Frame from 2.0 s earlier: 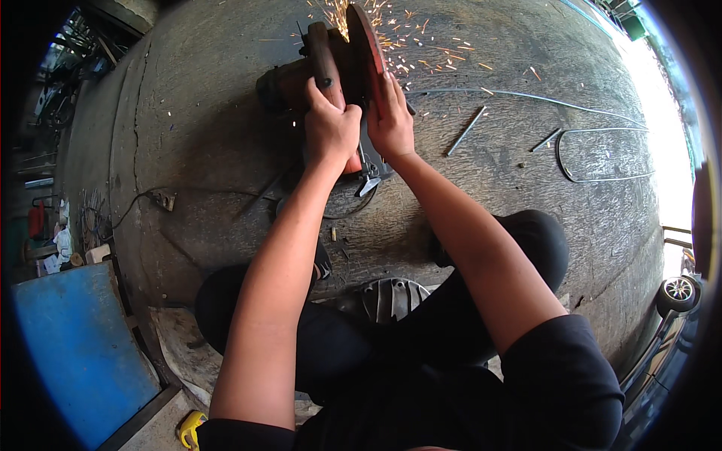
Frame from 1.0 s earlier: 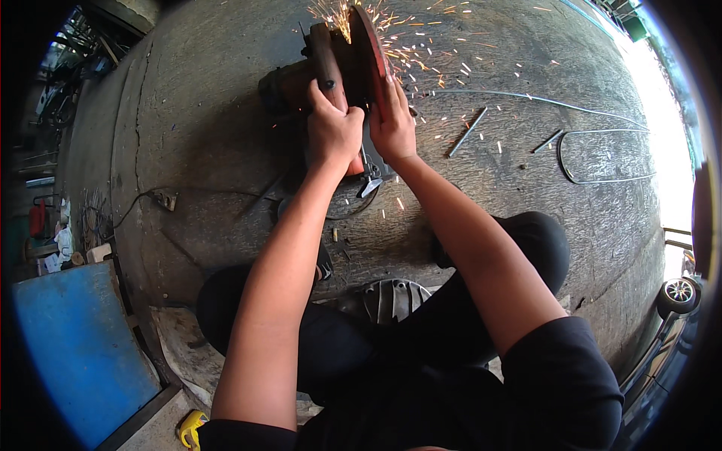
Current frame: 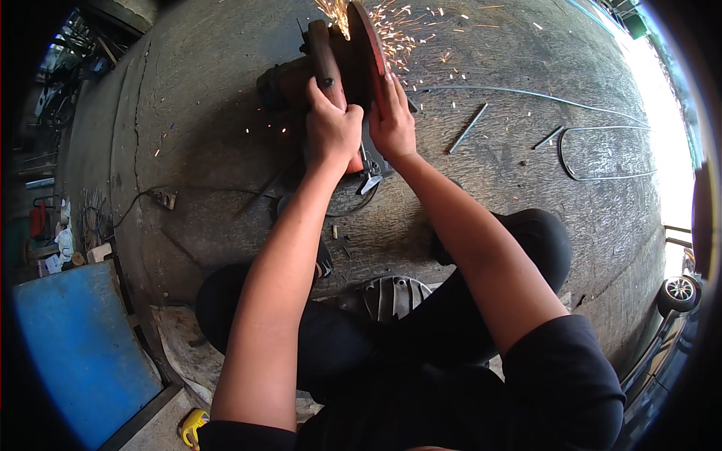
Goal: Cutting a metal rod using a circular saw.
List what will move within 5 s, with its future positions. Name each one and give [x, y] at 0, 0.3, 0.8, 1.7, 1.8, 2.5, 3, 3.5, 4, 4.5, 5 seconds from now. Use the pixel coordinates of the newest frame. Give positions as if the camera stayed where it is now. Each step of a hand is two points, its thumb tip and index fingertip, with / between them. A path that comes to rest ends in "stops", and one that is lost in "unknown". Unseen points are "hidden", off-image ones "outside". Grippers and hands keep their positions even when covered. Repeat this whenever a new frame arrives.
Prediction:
red chop saw: [341, 78] [342, 78] [342, 78] [337, 74] [333, 69] [341, 65] [340, 65] [340, 66] [347, 63] [348, 64] [339, 68]
left hand: [350, 106]/[314, 79] [352, 106]/[317, 80] [351, 107]/[317, 83] [346, 95]/[312, 69] [336, 73]/[312, 52] [329, 16]/[325, 21] stops

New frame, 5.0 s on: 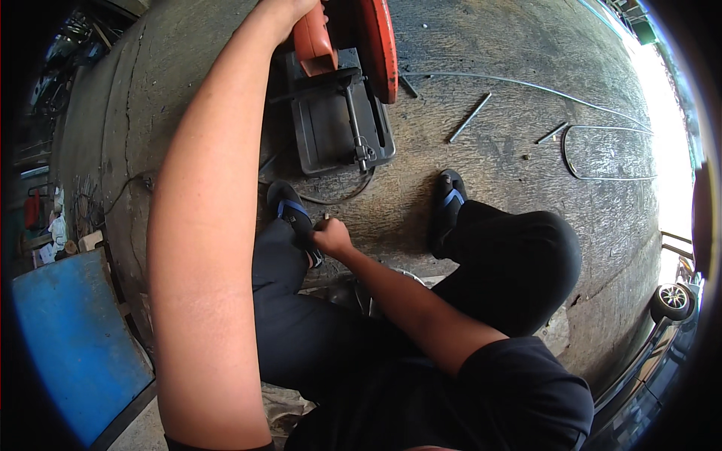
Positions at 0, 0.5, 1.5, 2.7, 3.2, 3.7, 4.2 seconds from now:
thick steel rod: [300, 94] [300, 94] [300, 94] [330, 104] [276, 113] [185, 73] outside
left hand: outside outside outside [308, 98]/[318, 106] [237, 117]/[243, 115] [125, 103]/[132, 98] outside
right hand: [321, 230]/[323, 229] [354, 196]/[364, 182] [314, 225]/[319, 220] [319, 106]/[318, 105] [292, 124]/[291, 120] [170, 86]/[194, 64] outside

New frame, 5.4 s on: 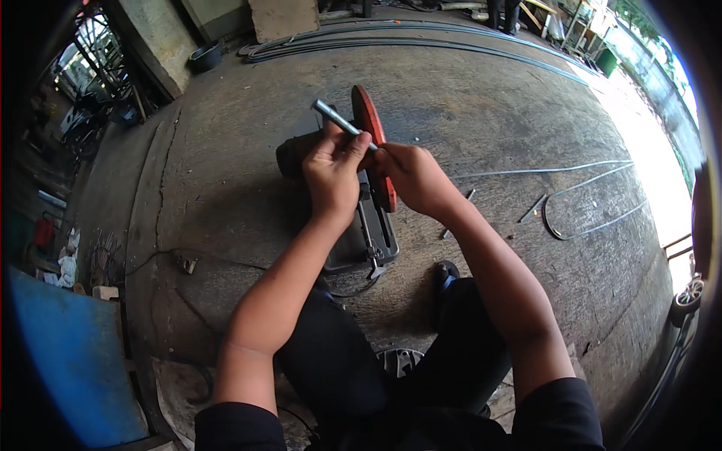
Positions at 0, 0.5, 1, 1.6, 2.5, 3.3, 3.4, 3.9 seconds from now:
red chop saw: [363, 171] [367, 156] stops
thick steel rod: [363, 138] [420, 216] [385, 235] [379, 238] [378, 238] [376, 238] [377, 238] [391, 238]
left hand: [359, 131]/[360, 135] [336, 136]/[332, 140] [331, 132]/[321, 136] [326, 125]/[318, 124] [325, 124]/[317, 122] [320, 122]/[313, 122] [320, 123]/[313, 122] [322, 127]/[316, 130]
right hand: [380, 152]/[383, 156] [423, 204]/[412, 213] [396, 226]/[385, 233] [386, 226]/[380, 231] [381, 228]/[377, 230] [379, 228]/[378, 231] [380, 228]/[379, 229] [394, 223]/[393, 222]

